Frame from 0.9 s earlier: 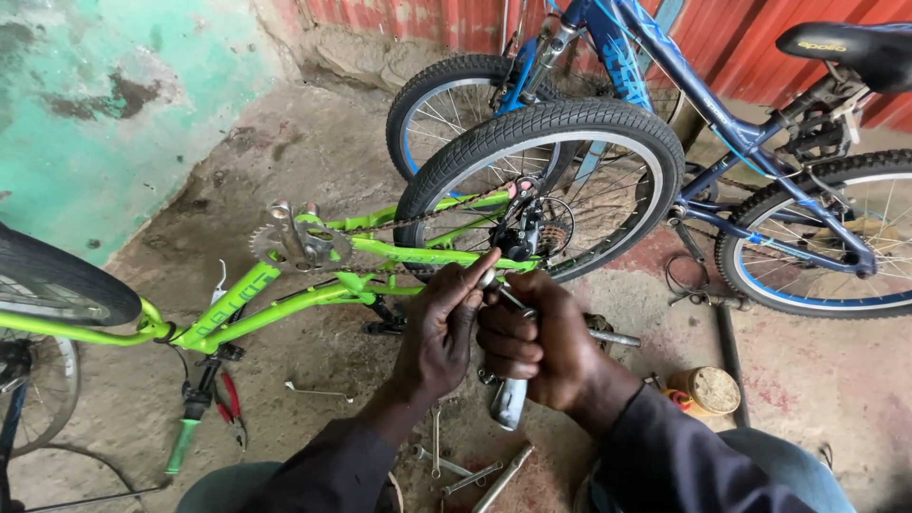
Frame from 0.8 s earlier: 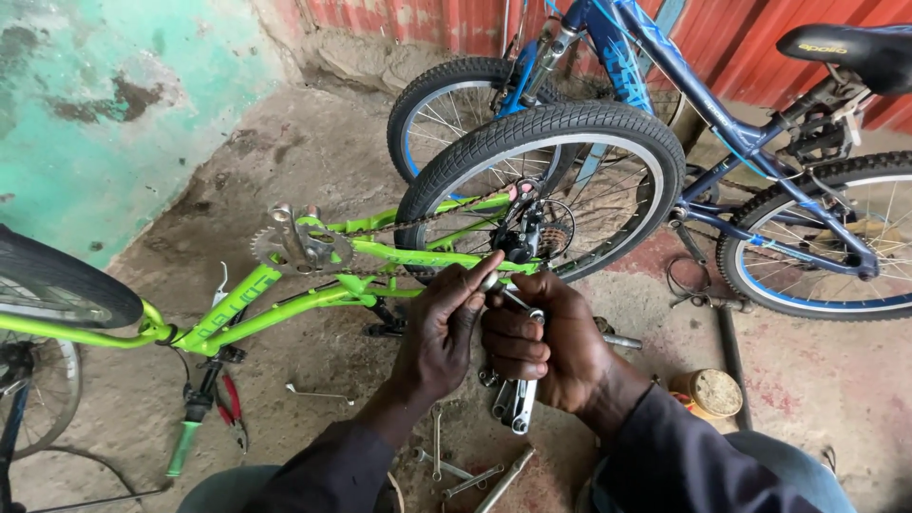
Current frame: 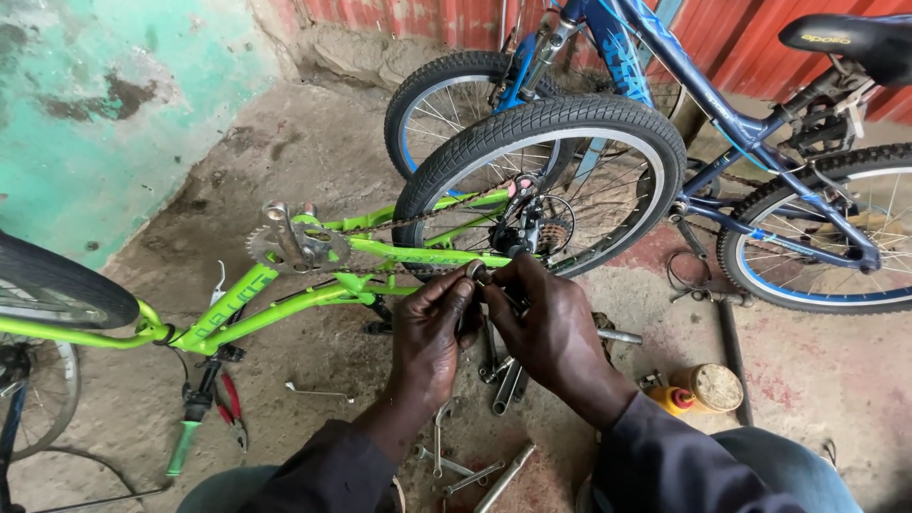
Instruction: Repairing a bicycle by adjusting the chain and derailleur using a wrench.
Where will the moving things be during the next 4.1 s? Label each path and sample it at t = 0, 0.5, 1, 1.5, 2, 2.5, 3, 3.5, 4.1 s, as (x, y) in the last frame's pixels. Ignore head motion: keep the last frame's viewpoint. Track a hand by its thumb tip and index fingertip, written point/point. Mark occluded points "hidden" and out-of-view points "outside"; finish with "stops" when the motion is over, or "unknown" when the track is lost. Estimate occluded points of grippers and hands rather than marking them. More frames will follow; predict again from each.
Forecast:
silver folding hex-key multi-tool: (510, 304) (510, 303) (514, 367) (517, 361) (518, 352) (505, 342) (492, 332) (510, 374) (515, 349)
left hand: (466, 289)/(471, 267) (469, 288)/(474, 265) (476, 280)/(487, 252) (470, 282)/(478, 257) (468, 284)/(476, 258) (469, 286)/(477, 265) (472, 292)/(484, 270) (476, 291)/(492, 268) (473, 286)/(484, 270)
right hand: (485, 294)/(495, 286) (490, 292)/(496, 289) (505, 278)/(493, 291) (501, 276)/(485, 299) (501, 282)/(486, 311) (484, 302)/(505, 310) (493, 293)/(499, 319) (509, 281)/(510, 309) (498, 278)/(487, 311)

